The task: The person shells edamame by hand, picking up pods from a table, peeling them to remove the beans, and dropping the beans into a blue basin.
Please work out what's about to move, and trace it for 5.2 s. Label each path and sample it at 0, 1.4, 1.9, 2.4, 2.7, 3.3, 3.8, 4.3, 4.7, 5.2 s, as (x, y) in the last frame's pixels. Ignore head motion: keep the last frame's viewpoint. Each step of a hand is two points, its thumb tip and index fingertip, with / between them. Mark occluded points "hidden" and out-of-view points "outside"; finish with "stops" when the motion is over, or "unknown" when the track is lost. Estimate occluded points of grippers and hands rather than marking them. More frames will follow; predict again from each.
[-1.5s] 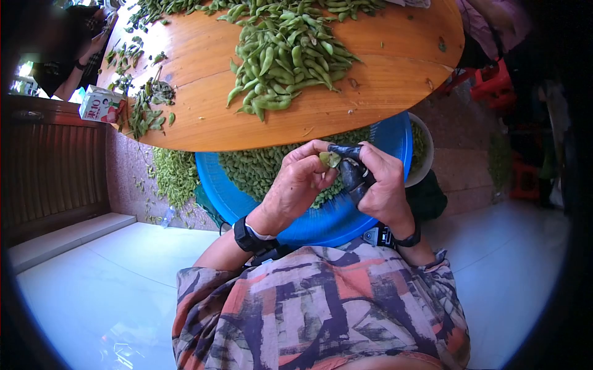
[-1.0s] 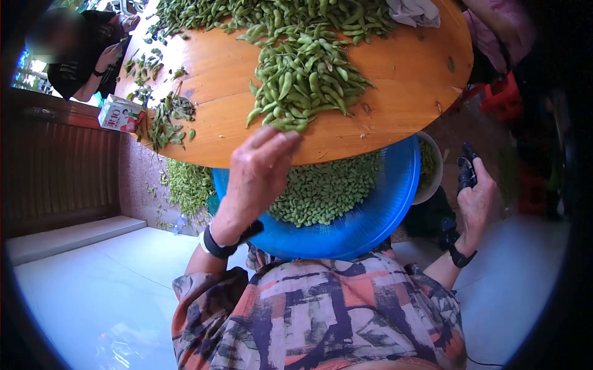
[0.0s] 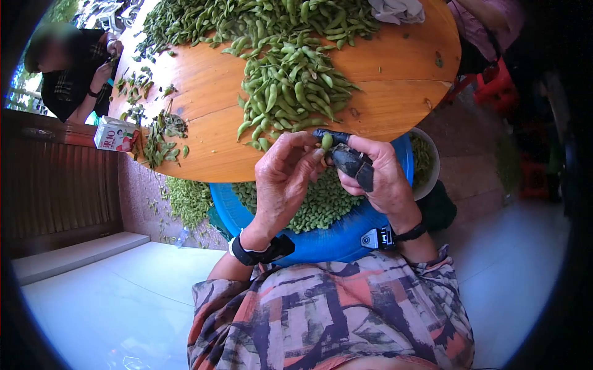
green edamame pod: (326, 142) (331, 157) (344, 162) (321, 154) (325, 160) (330, 176) (391, 140) hidden hidden hidden
green edamame pod: hidden (296, 139) (296, 139) (296, 139) (296, 139) (296, 139) (296, 139) (311, 136) (327, 157) (337, 174)
left hand: (320, 154)/(319, 143) (336, 166)/(347, 149) (339, 162)/(349, 167) (324, 161)/(330, 156) (323, 165)/(330, 162) (325, 170)/(334, 163) (341, 211)/(345, 210) (297, 142)/(301, 131) (327, 168)/(322, 160) (333, 184)/(331, 177)
right hand: (344, 158)/(330, 156) (353, 191)/(347, 164) (368, 160)/(356, 161) (357, 168)/(355, 136) (347, 175)/(342, 147) (354, 185)/(343, 166) (422, 171)/(415, 147) (388, 165)/(373, 144) (346, 173)/(338, 164) (360, 168)/(341, 171)

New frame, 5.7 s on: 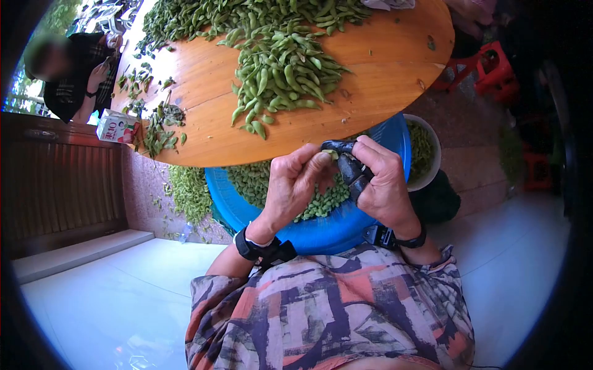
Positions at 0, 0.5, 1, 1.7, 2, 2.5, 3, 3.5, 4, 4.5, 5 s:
green edamame pod: (331, 154) (331, 156) (317, 160) hidden hidden hidden hidden hidden hidden hidden hidden
green edamame pod: (307, 104) (307, 104) (307, 104) (307, 103) (320, 97) (328, 114) (334, 135) (323, 149) (311, 137) (315, 129) (321, 141)
left hand: (327, 157)/(331, 167) (323, 153)/(335, 162) (321, 164)/(333, 155) (294, 109)/(299, 98) (309, 110)/(309, 100) (321, 128)/(317, 136) (325, 148)/(329, 146) (317, 149)/(327, 137) (316, 146)/(324, 137) (316, 134)/(325, 124) (323, 144)/(332, 146)
right hand: (352, 170)/(342, 153) (343, 169)/(341, 162) (340, 181)/(332, 164) (430, 147)/(419, 123) (359, 123)/(339, 108) (353, 119)/(334, 132) (351, 142)/(339, 147) (351, 165)/(345, 148) (326, 169)/(322, 144) (337, 147)/(334, 130) (345, 155)/(340, 143)

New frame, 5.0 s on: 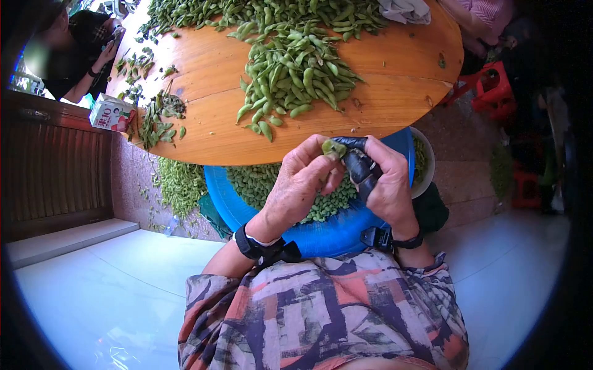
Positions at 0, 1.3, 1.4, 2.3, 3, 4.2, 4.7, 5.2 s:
green edamame pod: (300, 110) (333, 142) (335, 141) (337, 157) (336, 156) hidden hidden hidden
green edamame pod: (266, 130) (266, 130) (266, 130) (266, 130) (266, 130) (265, 126) (318, 150) (328, 164)
left hand: (335, 152)/(343, 155) (329, 144)/(333, 151) (330, 144)/(333, 149) (330, 156)/(333, 173) (331, 156)/(340, 154) (261, 135)/(254, 130) (312, 163)/(306, 155) (329, 169)/(327, 149)
right hand: (355, 165)/(351, 153) (353, 159)/(334, 135) (355, 163)/(337, 138) (353, 172)/(347, 164) (355, 178)/(353, 160) (385, 156)/(365, 124) (336, 169)/(320, 149) (343, 169)/(332, 168)

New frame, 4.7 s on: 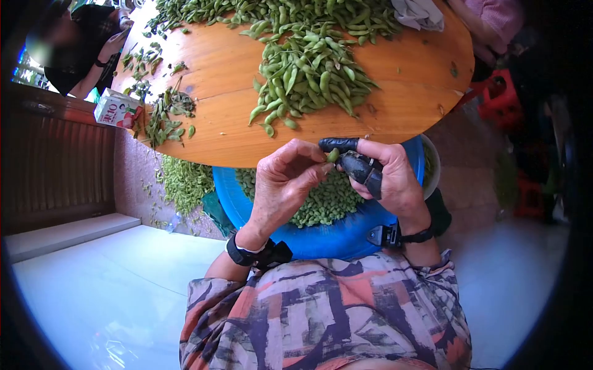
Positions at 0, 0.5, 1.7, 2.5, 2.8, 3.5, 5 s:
green edamame pod: (333, 155) (345, 170) hidden hidden hidden hidden hidden
small green edamame pod: (269, 129) (269, 129) hidden (327, 165) (331, 170) hidden hidden
small green edamame pod: (289, 123) (289, 123) (289, 123) (289, 123) (289, 123) (289, 123) (328, 160)
left hand: (327, 169)/(321, 160) (345, 176)/(342, 155) (261, 132)/(268, 123) (327, 170)/(311, 131) (330, 171)/(314, 134) (236, 143)/(235, 129) (327, 164)/(312, 152)
right hand: (350, 175)/(335, 154) (358, 176)/(347, 174) (439, 166)/(433, 141) (346, 173)/(336, 171) (348, 182)/(334, 173) (372, 172)/(359, 141) (347, 170)/(338, 170)

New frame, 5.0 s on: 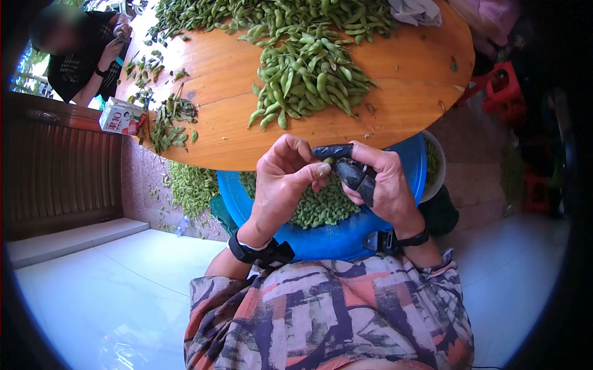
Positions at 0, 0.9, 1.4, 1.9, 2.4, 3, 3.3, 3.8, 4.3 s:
small green edamame pod: (328, 162) (342, 169) hidden hidden hidden hidden hidden hidden hidden
green edamame pod: (282, 119) (282, 119) (278, 111) (315, 147) (331, 163) (329, 168) (327, 171) (406, 142) hidden
left hand: (325, 165)/(310, 155) (338, 189)/(337, 169) (281, 124)/(278, 116) (309, 156)/(302, 142) (325, 167)/(312, 159) (324, 178)/(323, 152) (318, 178)/(324, 155) (324, 200)/(335, 183) (260, 119)/(262, 112)
right hand: (345, 171)/(336, 172) (360, 184)/(346, 154) (473, 147)/(471, 128) (343, 167)/(334, 166) (350, 175)/(338, 174) (347, 186)/(341, 171) (347, 188)/(341, 174) (418, 167)/(413, 149) (405, 164)/(391, 130)

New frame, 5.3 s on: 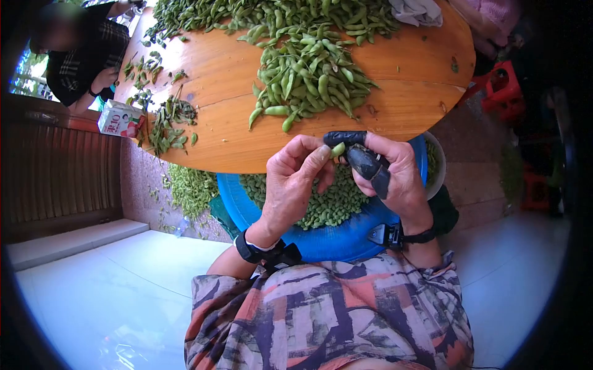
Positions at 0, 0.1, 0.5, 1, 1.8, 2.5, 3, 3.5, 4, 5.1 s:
green edamame pod: (337, 150) (336, 150) (340, 163) (340, 169) (341, 165) (330, 174) (335, 185) (339, 181) (336, 186) hidden
green edamame pod: (289, 121) (289, 121) (289, 121) (289, 121) (289, 121) (289, 121) (289, 121) (289, 121) (289, 121) (332, 148)
left hand: (326, 149)/(332, 155) (327, 149)/(332, 154) (324, 152)/(336, 164) (331, 163)/(331, 172) (335, 164)/(334, 169) (327, 161)/(340, 157) (329, 174)/(334, 172) (334, 168)/(340, 168) (324, 184)/(338, 167) (325, 159)/(318, 154)
right hand: (357, 166)/(344, 155) (356, 171)/(346, 162) (371, 154)/(345, 157) (364, 172)/(351, 162) (359, 166)/(348, 144) (353, 171)/(331, 152) (358, 184)/(346, 154) (349, 194)/(342, 171) (356, 187)/(345, 156) (357, 160)/(336, 163)

